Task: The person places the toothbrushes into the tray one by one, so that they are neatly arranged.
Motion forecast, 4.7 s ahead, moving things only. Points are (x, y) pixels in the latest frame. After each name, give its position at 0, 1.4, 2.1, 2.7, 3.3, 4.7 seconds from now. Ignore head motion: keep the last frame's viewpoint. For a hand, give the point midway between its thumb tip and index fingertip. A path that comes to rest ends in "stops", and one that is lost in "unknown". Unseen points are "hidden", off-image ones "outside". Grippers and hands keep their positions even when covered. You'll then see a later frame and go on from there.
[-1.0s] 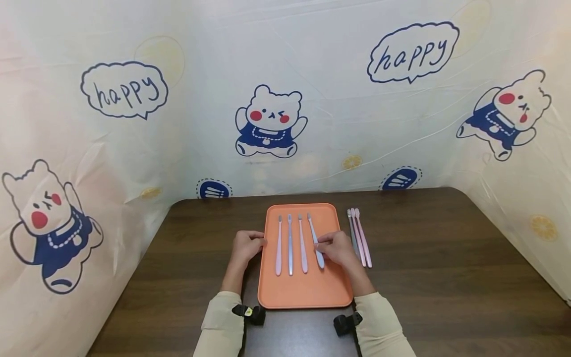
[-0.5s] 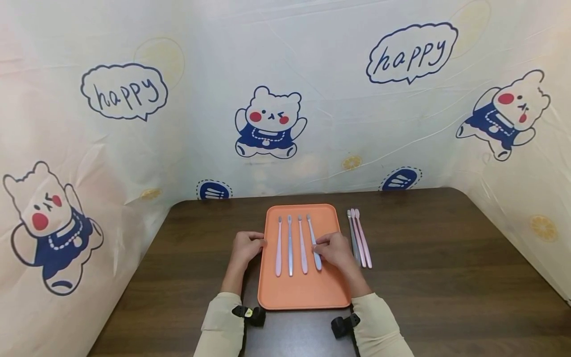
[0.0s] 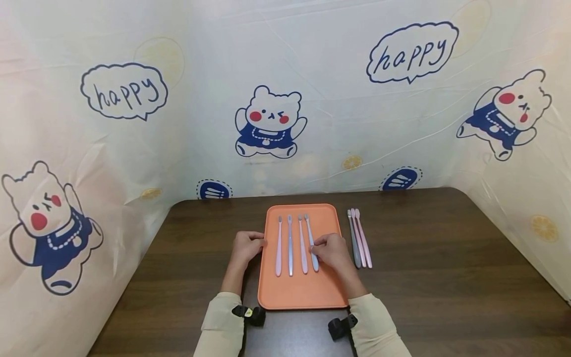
right hand: (303, 248) (308, 247) (314, 241) (322, 240) (338, 237) (359, 242)

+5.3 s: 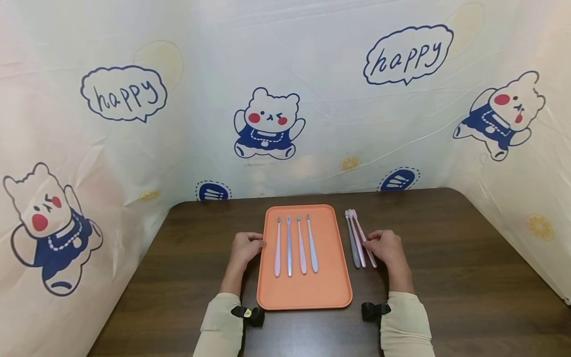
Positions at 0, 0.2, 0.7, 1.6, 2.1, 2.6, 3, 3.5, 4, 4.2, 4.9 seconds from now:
pink toothbrush: (363, 238) (366, 239) (366, 239) (369, 239) (369, 238) (365, 233) (358, 231) (346, 233) (343, 233) (339, 233) (335, 235)
right hand: (359, 243) (359, 245) (359, 246) (361, 246) (363, 243) (359, 239) (351, 237) (339, 238) (336, 238) (334, 239) (329, 240)

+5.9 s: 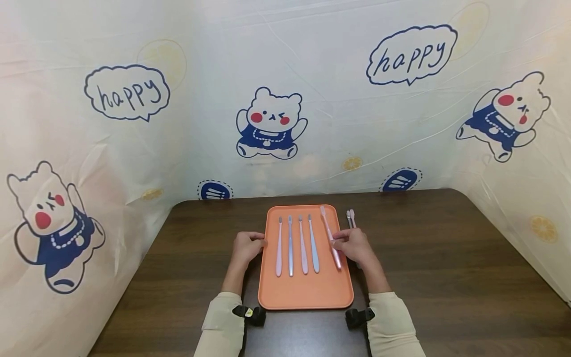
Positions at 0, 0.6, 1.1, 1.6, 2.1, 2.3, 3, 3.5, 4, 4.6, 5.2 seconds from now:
right hand: (324, 242) (320, 242) (318, 243) (314, 247) (315, 247) (315, 248) (320, 242) (334, 238) (352, 236) (359, 238) (357, 241)

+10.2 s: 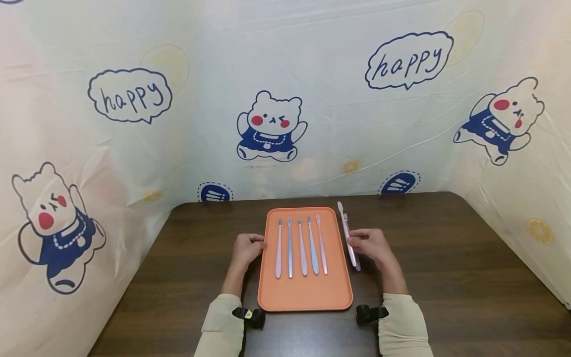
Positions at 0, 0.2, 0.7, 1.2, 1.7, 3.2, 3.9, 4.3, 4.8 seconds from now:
pink toothbrush: (347, 235) (345, 235) (341, 237) (338, 237) (335, 238) (331, 243) stops
right hand: (341, 239) (339, 239) (335, 240) (332, 241) (328, 241) (325, 244) (322, 248) (323, 248) (325, 244)

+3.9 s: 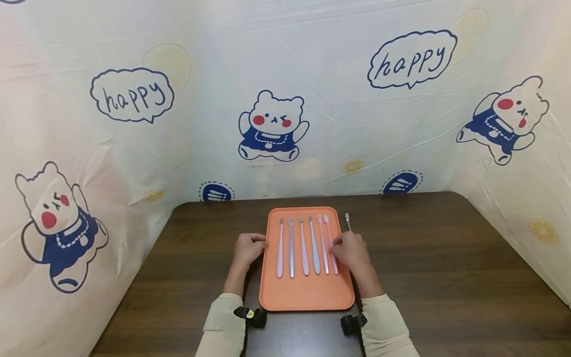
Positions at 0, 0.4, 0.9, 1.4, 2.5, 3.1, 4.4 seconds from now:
gray toothbrush: (350, 226) (350, 226) (350, 226) (350, 226) (350, 226) (354, 242) (355, 243)
right hand: (324, 248) (325, 248) (327, 244) (334, 239) (347, 241) (348, 246) (348, 249)

